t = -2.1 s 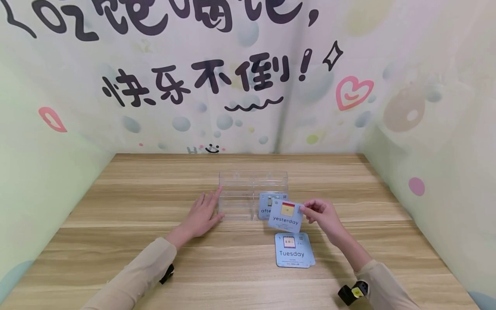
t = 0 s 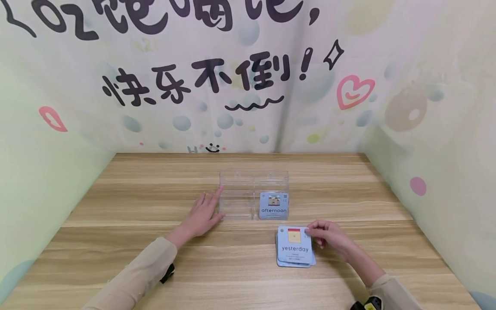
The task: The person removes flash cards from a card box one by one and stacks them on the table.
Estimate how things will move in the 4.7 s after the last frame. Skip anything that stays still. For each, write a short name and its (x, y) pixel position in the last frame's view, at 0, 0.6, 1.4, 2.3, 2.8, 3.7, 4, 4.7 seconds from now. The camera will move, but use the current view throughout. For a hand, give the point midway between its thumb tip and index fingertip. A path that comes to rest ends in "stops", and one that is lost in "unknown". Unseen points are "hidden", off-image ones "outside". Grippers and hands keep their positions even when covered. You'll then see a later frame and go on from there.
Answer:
right hand: (305, 233) (305, 235) (305, 236) (308, 224) (302, 213) (291, 200) (289, 197) (285, 197)

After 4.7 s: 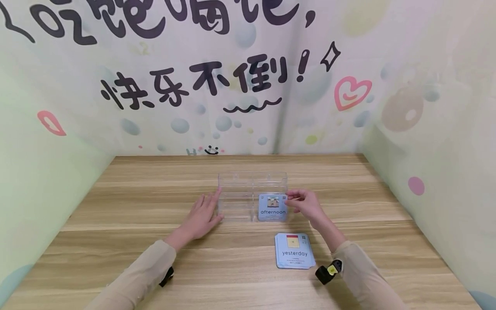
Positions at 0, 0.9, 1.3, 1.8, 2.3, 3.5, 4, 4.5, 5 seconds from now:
blue "afternoon" flash card: (273, 208) (273, 207) (275, 203) (278, 198) (282, 209) (293, 228) (295, 237) (295, 245) (295, 246)
right hand: (284, 199) (283, 198) (287, 195) (291, 191) (293, 200) (304, 218) (306, 227) (305, 233) (303, 235)

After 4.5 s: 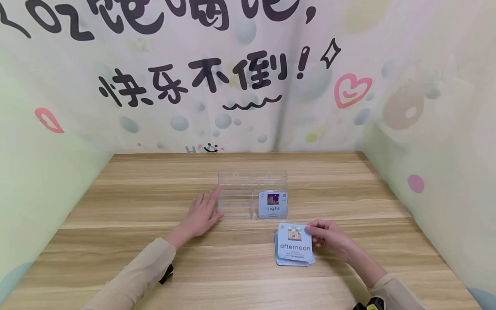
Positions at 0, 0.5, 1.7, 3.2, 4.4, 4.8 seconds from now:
right hand: (304, 231) (303, 233) (303, 233) (295, 214) (288, 198) (284, 196)

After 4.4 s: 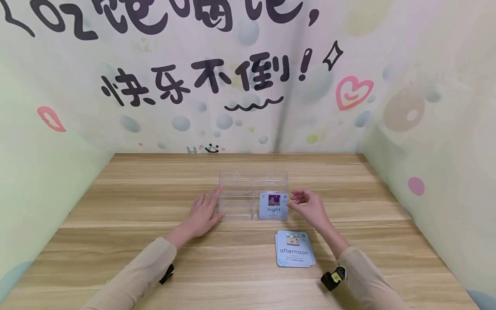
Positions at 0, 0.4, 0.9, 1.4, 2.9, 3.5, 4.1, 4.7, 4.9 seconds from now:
blue "night" flash card: (274, 206) (274, 206) (273, 206) (275, 203) (288, 222) (294, 232) (294, 240) (294, 246) (295, 247)
right hand: (288, 199) (285, 197) (283, 199) (285, 197) (299, 216) (305, 222) (304, 231) (302, 235) (303, 236)

